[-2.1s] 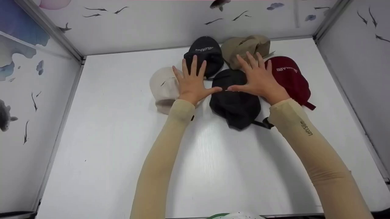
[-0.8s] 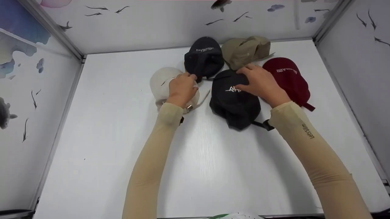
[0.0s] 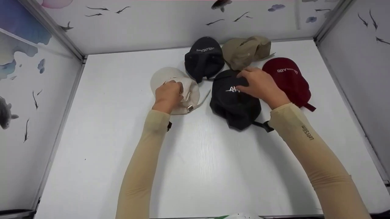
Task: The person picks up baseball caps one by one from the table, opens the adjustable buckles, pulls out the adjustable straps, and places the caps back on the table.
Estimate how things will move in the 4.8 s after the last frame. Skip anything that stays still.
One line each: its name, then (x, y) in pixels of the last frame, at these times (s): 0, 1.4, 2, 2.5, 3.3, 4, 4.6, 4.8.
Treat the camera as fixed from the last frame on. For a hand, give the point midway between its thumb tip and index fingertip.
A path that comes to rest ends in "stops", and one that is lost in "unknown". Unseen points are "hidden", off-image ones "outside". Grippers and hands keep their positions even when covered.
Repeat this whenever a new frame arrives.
cream baseball cap: (175, 91) (181, 99) (191, 104) (197, 104) (199, 104) (198, 101) (197, 92) (196, 90)
left hand: (185, 95) (182, 88) (186, 87) (192, 85) (197, 86) (195, 84) (207, 105) (209, 107)
right hand: (241, 84) (238, 89) (232, 102) (220, 117) (222, 117) (222, 115) (222, 107) (222, 105)

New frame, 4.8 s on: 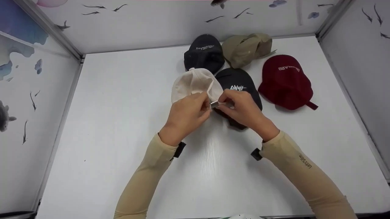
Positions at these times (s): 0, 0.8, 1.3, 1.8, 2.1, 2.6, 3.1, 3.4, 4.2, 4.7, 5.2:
right hand: (222, 105) (217, 106) (216, 106) (215, 107) (214, 109) (215, 111) (216, 108) (218, 104) (218, 107) (220, 104) (221, 102)

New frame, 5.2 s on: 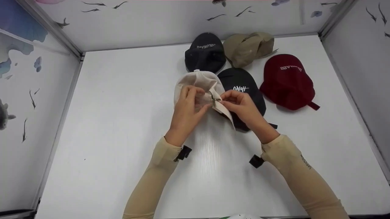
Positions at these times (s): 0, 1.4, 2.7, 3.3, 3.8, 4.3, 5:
left hand: (210, 101) (211, 104) (207, 104) (206, 105) (205, 105) (203, 105) (209, 104)

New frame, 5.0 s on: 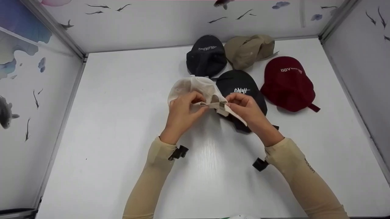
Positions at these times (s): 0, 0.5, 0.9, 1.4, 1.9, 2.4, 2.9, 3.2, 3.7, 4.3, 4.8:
left hand: (209, 105) (213, 105) (212, 105) (211, 106) (207, 106) (206, 106) (204, 106) (202, 105) (199, 104) (213, 105) (218, 107)

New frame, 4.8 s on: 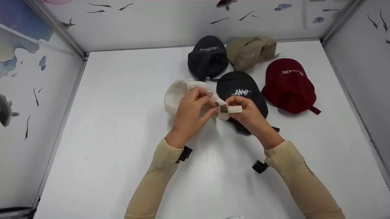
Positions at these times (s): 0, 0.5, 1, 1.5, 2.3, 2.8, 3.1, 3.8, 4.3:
left hand: (220, 108) (218, 109) (217, 108) (215, 108) (209, 108) (206, 108) (205, 109) stops

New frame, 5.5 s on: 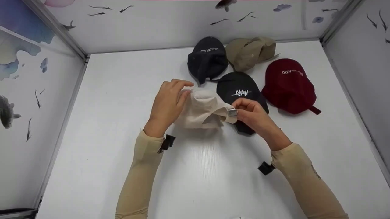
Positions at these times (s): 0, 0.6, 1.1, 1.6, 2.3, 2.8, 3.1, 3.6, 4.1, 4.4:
cream baseball cap: (197, 108) (197, 113) (191, 116) (185, 114) (171, 101) (152, 93) (133, 98) (123, 104) (123, 100) (123, 96)
left hand: (194, 90) (197, 102) (189, 100) (181, 97) (164, 87) (145, 78) (140, 82) (135, 87) (140, 88) (145, 83)
right hand: (235, 111) (233, 113) (231, 115) (226, 115) (231, 113) (233, 112) (233, 112) (233, 112) (236, 112) (238, 109)

